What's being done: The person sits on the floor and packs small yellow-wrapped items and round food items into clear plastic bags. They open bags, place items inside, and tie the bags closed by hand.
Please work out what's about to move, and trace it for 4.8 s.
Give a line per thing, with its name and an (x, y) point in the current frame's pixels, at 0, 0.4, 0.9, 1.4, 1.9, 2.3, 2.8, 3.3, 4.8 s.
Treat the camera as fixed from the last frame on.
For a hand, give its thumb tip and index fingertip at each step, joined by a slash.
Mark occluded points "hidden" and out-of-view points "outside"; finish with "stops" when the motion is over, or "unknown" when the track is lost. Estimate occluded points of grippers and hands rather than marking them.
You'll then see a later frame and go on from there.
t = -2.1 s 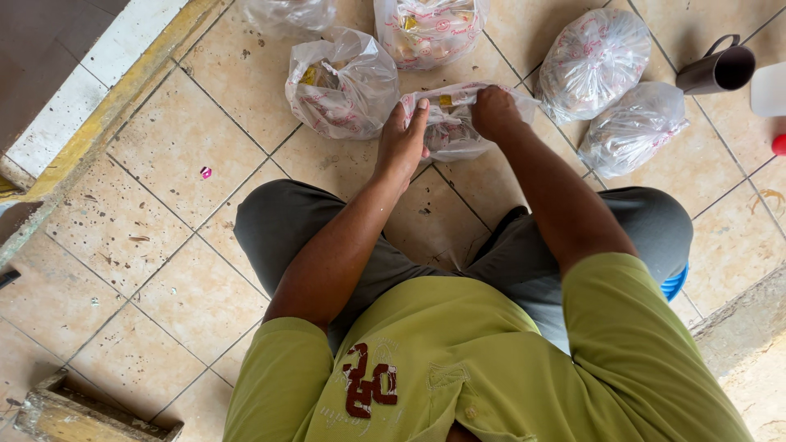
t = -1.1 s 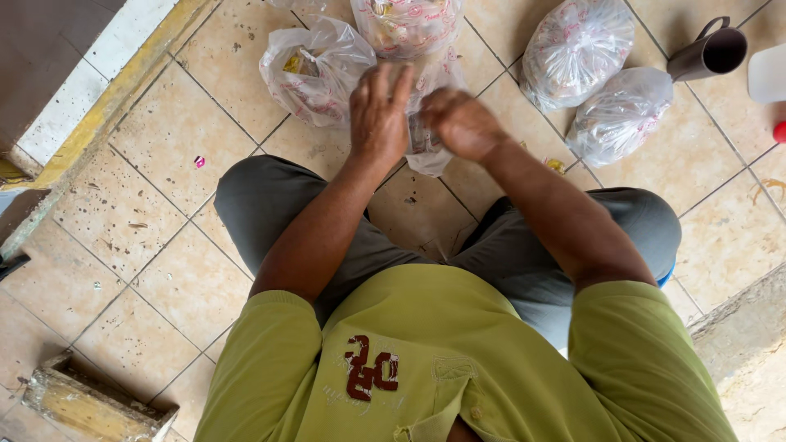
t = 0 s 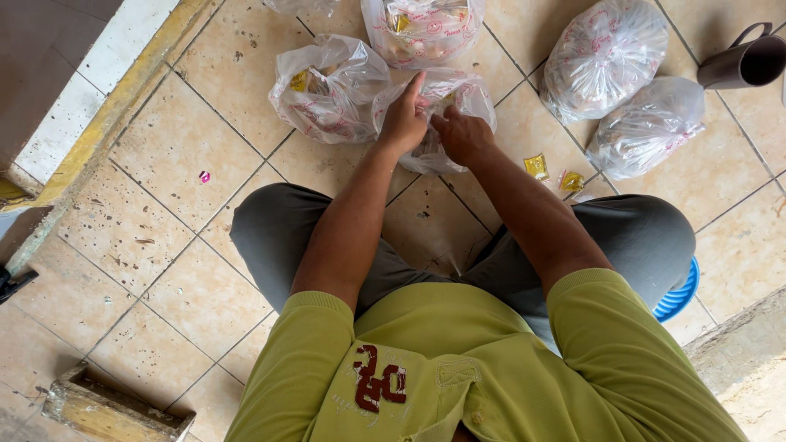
clear plastic bag with red print: (440, 117) (440, 121) (439, 110) (435, 112) (433, 110) (429, 113) (431, 113) (455, 123) (438, 138)
clear bag of round meatballs: hidden hidden hidden hidden hidden hidden hidden (461, 124) (440, 151)
small yellow sachet: hidden hidden (439, 92) (436, 89) (435, 88) (434, 88) (432, 87) (521, 130) (530, 167)
left hand: (427, 107)/(428, 54) (426, 125)/(437, 79) (430, 130)/(430, 87) (433, 135)/(436, 133) (433, 143)/(434, 142) (434, 149)/(433, 143) (431, 138)/(428, 140) (456, 123)/(451, 114) (439, 156)/(436, 153)
right hand: (440, 134)/(432, 124) (450, 144)/(446, 140) (454, 118)/(452, 100) (449, 97)/(449, 87) (435, 94)/(430, 84) (428, 81)/(431, 77) (429, 83)/(433, 79) (528, 117)/(528, 119) (441, 131)/(438, 143)

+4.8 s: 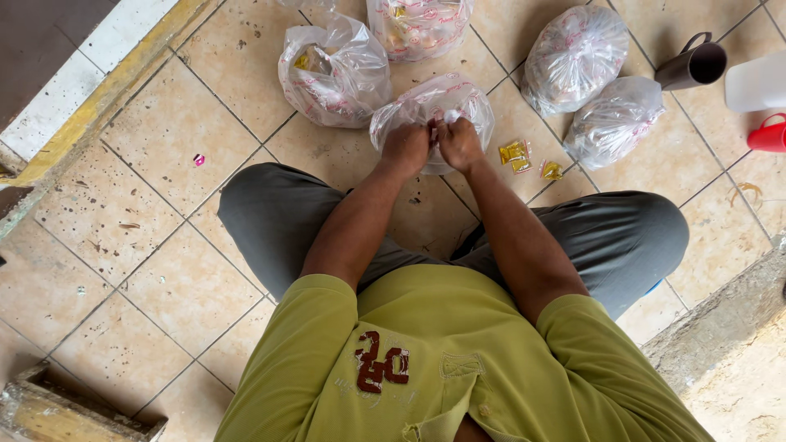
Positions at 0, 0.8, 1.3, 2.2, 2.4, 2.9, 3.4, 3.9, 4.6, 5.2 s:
clear plastic bag with red print: (432, 117) (449, 131) (435, 131) (426, 140) (441, 140) (441, 141) (455, 137) (461, 125) stops
clear bag of round meatballs: (434, 129) (443, 134) (434, 138) (434, 144) (444, 147) (434, 149) (438, 145) (449, 132) (446, 135) (456, 130)
left hand: (432, 135)/(429, 134) (434, 100)/(435, 121) (414, 140)/(417, 130) (429, 127)/(432, 118) (425, 127)/(428, 126) (403, 157)/(394, 164) (399, 164)/(381, 108) (424, 172)/(430, 108) (417, 155)/(416, 95) (431, 153)/(436, 99)
right hand: (436, 108)/(431, 123) (433, 140)/(439, 130) (447, 136)/(450, 132) (444, 133)/(441, 128) (478, 138)/(476, 138) (508, 153)/(492, 144) (479, 180)/(475, 126) (484, 182)/(490, 126) (485, 181)/(484, 158) (504, 142)/(506, 119)

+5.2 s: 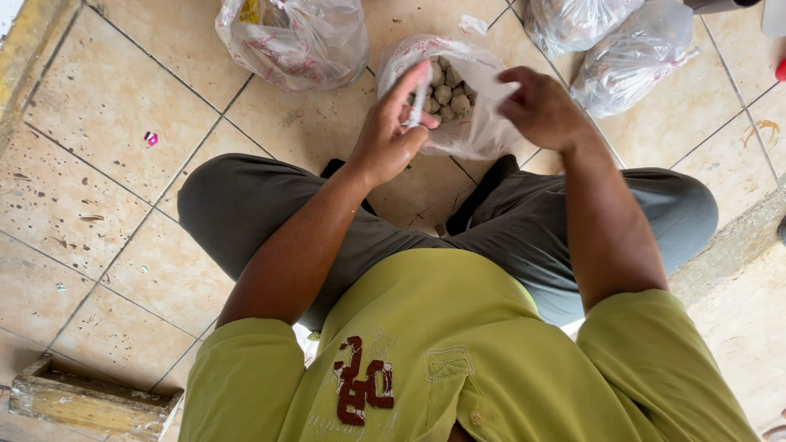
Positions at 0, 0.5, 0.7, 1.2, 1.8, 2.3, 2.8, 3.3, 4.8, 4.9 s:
clear plastic bag with red print: (452, 96) (445, 100) (443, 92) (418, 103) (436, 111) outside outside stops
clear bag of round meatballs: (450, 96) (455, 102) (482, 120) (535, 167) (565, 193) (558, 134) (452, 110) (449, 86) (412, 86) (408, 86)
left hand: (421, 129)/(424, 61) (417, 79)/(414, 47) (402, 65)/(385, 39) (399, 97)/(396, 91) (426, 56)/(427, 54) outside outside (484, 70)/(481, 20) (349, 120)/(349, 101) (350, 108)/(350, 88)
right hand: (506, 104)/(509, 72) (472, 78)/(475, 35) (503, 95)/(497, 47) (656, 158)/(680, 123) (752, 182)/(740, 142) (651, 83)/(649, 65) (461, 112)/(451, 89) (508, 20)/(493, 3) (407, 101)/(427, 58) (436, 78)/(466, 44)

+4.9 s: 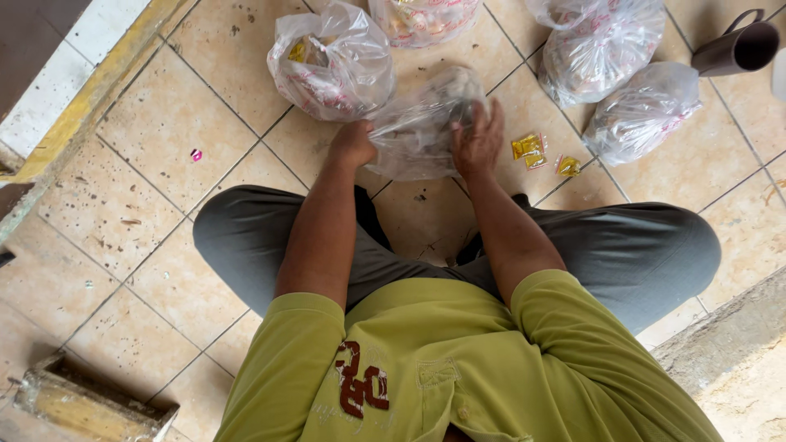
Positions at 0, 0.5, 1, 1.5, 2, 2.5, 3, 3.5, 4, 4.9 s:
clear bag of round meatballs: (427, 123) (423, 124) (420, 119) (424, 127) (453, 124) (457, 117) (453, 118) (458, 124) (458, 124) (453, 129)
left hand: (373, 139)/(376, 122) (374, 136)/(374, 119) (416, 137)/(434, 109) (380, 161)/(381, 148) (395, 173)/(398, 167) (443, 140)/(456, 118) (415, 131)/(414, 116) (410, 207)/(434, 173) (433, 188)/(436, 167) (450, 201)/(468, 176)
right hand: (454, 117)/(482, 90) (430, 139)/(469, 100) (412, 151)/(443, 108) (458, 115)/(466, 118) (473, 112)/(504, 84) (453, 113)/(486, 76) (435, 149)/(476, 117) (522, 128)/(535, 113) (463, 210)/(437, 206) (618, 160)/(634, 129)

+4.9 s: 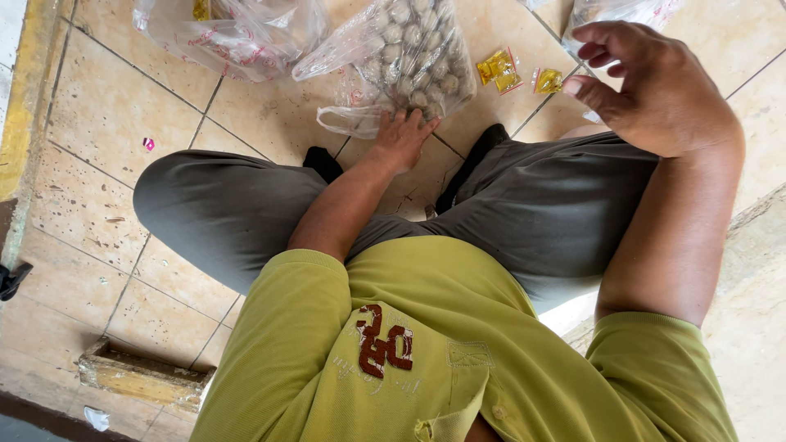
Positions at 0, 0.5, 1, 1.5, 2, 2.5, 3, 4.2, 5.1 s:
left hand: (418, 147)/(435, 114) (411, 142)/(429, 110) (369, 117)/(373, 102) (395, 144)/(406, 112) (402, 140)/(409, 117) (399, 143)/(407, 115) (401, 147)/(406, 118) (396, 153)/(409, 127) (397, 154)/(409, 124)
right hand: (566, 82)/(584, 36) (526, 80)/(537, 35) (431, 131)/(417, 112) (419, 158)/(411, 120) (445, 110)/(446, 79) (444, 118)/(447, 80) (444, 119)/(446, 107) (452, 133)/(449, 126) (447, 124)/(447, 93)

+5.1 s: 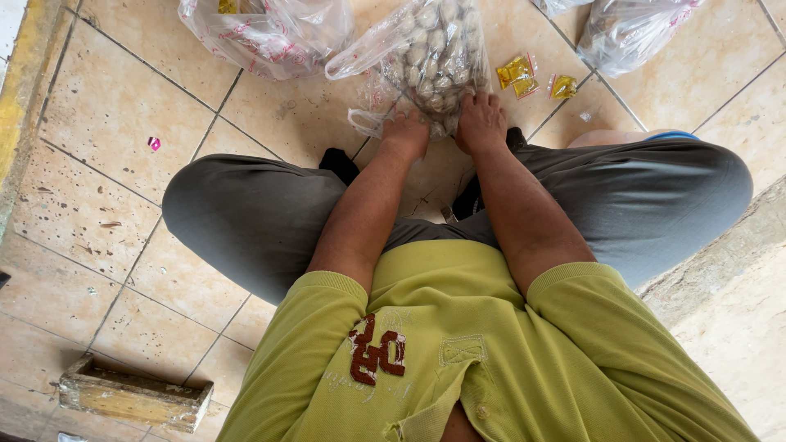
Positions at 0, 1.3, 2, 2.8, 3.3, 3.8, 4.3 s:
left hand: (415, 155)/(426, 127) (422, 116)/(427, 90) (427, 108)/(433, 89) (425, 97)/(419, 67) (440, 109)/(439, 70) stops
right hand: (464, 127)/(464, 97) (455, 101)/(451, 78) (451, 110)/(442, 84) (450, 102)/(453, 73) (446, 108)/(448, 68) (469, 63)/(467, 39) (450, 57)/(469, 22)

